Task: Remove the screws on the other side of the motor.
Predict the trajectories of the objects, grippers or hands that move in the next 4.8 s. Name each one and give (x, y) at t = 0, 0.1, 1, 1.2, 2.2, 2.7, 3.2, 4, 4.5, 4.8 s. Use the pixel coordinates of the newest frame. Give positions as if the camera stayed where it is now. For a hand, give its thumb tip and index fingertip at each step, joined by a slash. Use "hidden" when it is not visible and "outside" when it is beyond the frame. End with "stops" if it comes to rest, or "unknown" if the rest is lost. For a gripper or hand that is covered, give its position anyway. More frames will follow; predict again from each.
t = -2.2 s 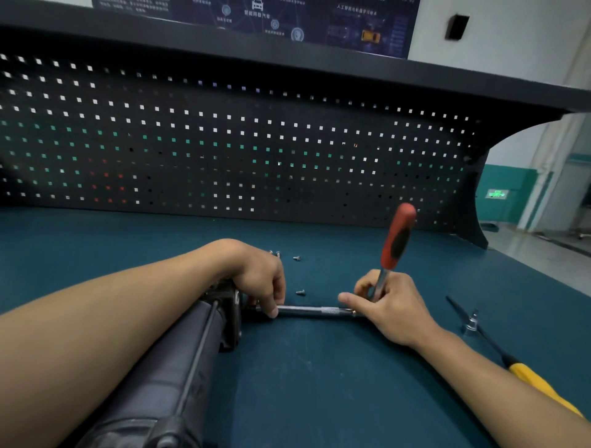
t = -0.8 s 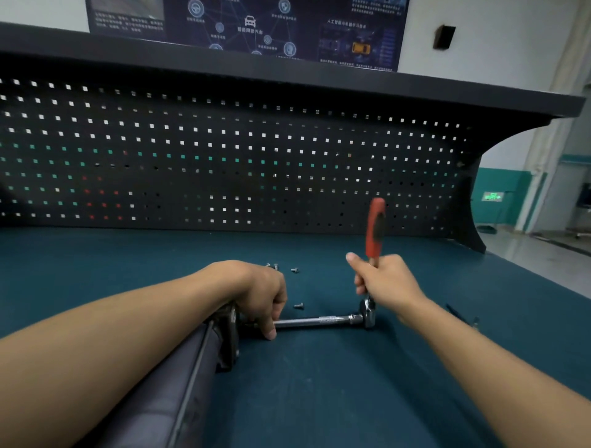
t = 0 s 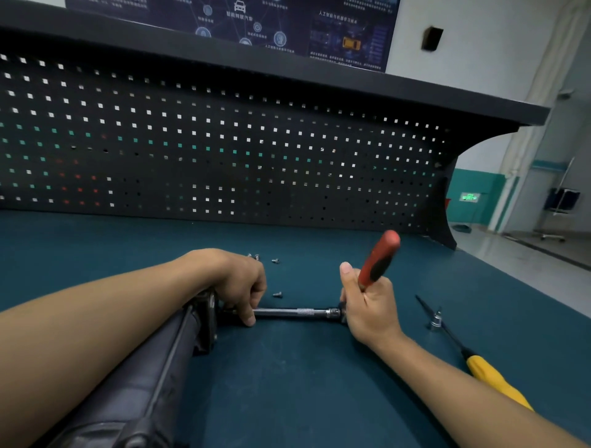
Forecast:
red-handled ratchet wrench with extension bar: (366, 281) (369, 301) (335, 262) (342, 256) (360, 279) (369, 353) (358, 259) (355, 260) (366, 318) (369, 333)
left hand: (252, 322)/(250, 306) (251, 322)/(250, 306) (251, 324)/(249, 308) (251, 325)/(250, 307) (254, 321)/(247, 309) (268, 316)/(258, 311) (268, 313)/(259, 309) (265, 322)/(261, 307) (279, 314)/(271, 312) (277, 313)/(274, 310)
right hand: (341, 265)/(356, 301) (342, 280)/(359, 310) (324, 273)/(327, 284) (328, 254)/(342, 273) (340, 261)/(361, 290) (326, 347)/(345, 344) (324, 251)/(332, 297) (338, 248)/(353, 283) (337, 293)/(340, 323) (321, 320)/(333, 327)

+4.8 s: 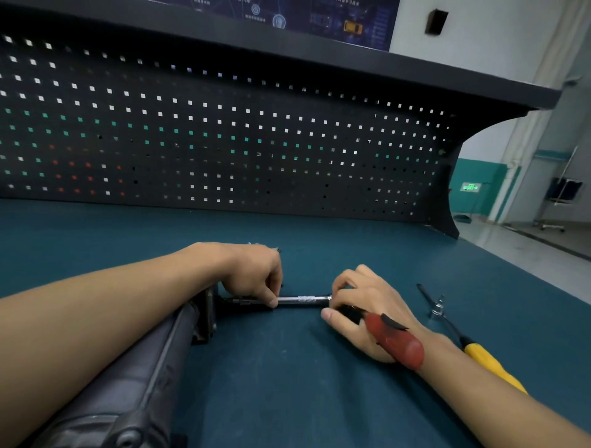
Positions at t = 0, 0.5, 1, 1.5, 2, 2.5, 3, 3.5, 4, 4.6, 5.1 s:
red-handled ratchet wrench with extension bar: (371, 321) (346, 241) (335, 250) (358, 252) (365, 273) (371, 332) (350, 235) (337, 238) (365, 268) (367, 305) (334, 238)
right hand: (323, 308)/(335, 315) (329, 243)/(332, 268) (328, 252)/(329, 267) (338, 241)/(353, 277) (343, 256)/(365, 285) (334, 337)/(340, 331) (333, 235)/(333, 266) (326, 238)/(329, 253) (343, 246)/(360, 284) (319, 287)/(334, 326) (326, 249)/(325, 254)

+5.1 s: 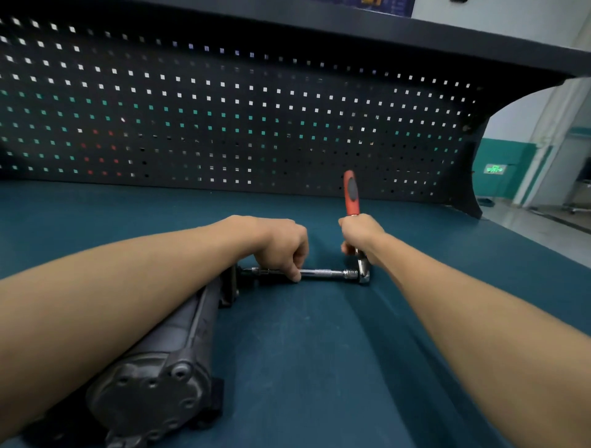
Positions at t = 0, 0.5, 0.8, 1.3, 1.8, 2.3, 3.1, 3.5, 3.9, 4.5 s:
red-handled ratchet wrench with extension bar: (354, 214) (373, 219) (380, 238) (378, 285) (353, 196) (340, 208) (379, 287) (361, 217) (337, 227) (368, 227)
left hand: (300, 278)/(293, 271) (300, 281)/(295, 273) (298, 281)/(289, 273) (303, 275)/(299, 272) (303, 270)/(301, 270) (302, 269)/(301, 268) (302, 278)/(295, 268) (303, 277)/(295, 267) (302, 275)/(294, 266) (309, 275)/(305, 272)
right hand: (346, 226)/(344, 231) (358, 208)/(366, 236) (361, 217)/(373, 255) (338, 270)/(357, 296) (325, 206)/(329, 207) (325, 212)/(332, 219) (335, 295)/(348, 304) (338, 223)/(336, 243) (332, 238)/(337, 243) (339, 223)/(367, 252)

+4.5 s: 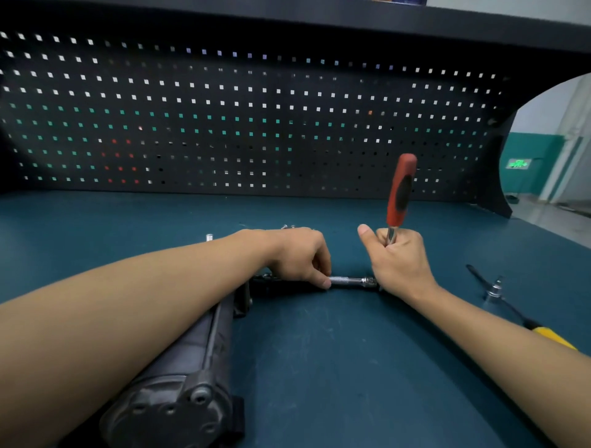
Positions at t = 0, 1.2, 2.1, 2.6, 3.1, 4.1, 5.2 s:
red-handled ratchet wrench with extension bar: (392, 231) (375, 214) (388, 228) (405, 301) (403, 258) (401, 258) (383, 219)
left hand: (330, 283)/(326, 279) (322, 280)/(315, 268) (326, 285)/(314, 278) (320, 280)/(319, 279) (317, 277)/(314, 276) (316, 279)/(311, 273) (318, 271)/(315, 274)
right hand: (361, 227)/(393, 257) (359, 216)/(355, 252) (371, 218)/(387, 253) (371, 279)/(379, 301) (361, 254)/(358, 279) (365, 246)/(354, 269) (355, 234)/(355, 264)

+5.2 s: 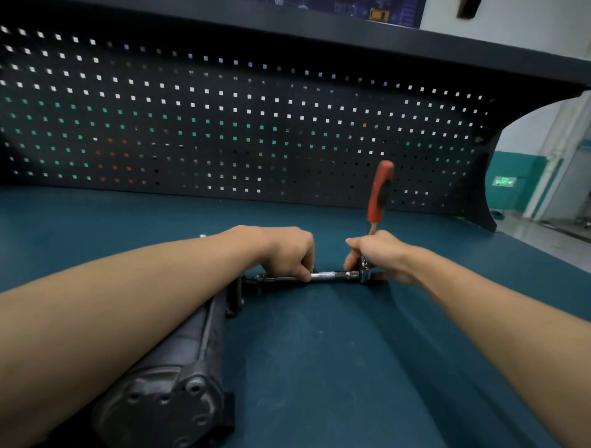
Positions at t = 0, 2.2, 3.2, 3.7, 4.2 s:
red-handled ratchet wrench with extension bar: (373, 227) (382, 251) (357, 222) (386, 296) (385, 306)
left hand: (309, 276)/(306, 278) (306, 280)/(300, 279) stops
right hand: (346, 241)/(345, 269) (348, 245)/(342, 275) (343, 222)/(334, 255) unknown

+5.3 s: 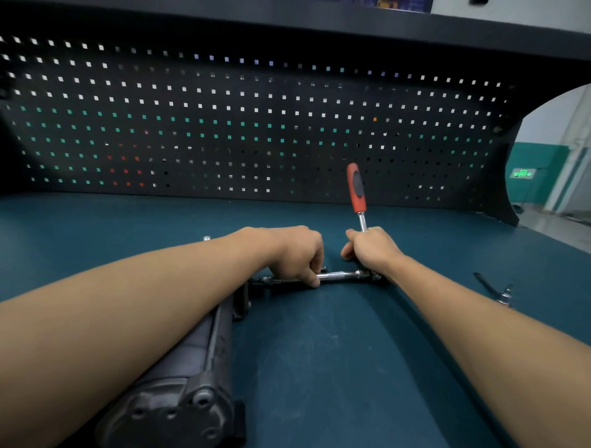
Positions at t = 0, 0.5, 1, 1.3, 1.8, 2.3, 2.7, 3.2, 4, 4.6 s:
red-handled ratchet wrench with extension bar: (362, 220) (398, 260) (402, 305) (398, 264) (359, 223) (359, 223) (372, 219) (403, 302) (373, 218) (382, 226)
right hand: (348, 232)/(340, 256) (362, 252)/(349, 275) (367, 289)/(348, 272) (362, 273)/(347, 277) (350, 240)/(350, 260) (350, 242)/(349, 259) (354, 232)/(349, 259) (362, 284)/(349, 272) (351, 232)/(343, 266) (358, 231)/(344, 253)

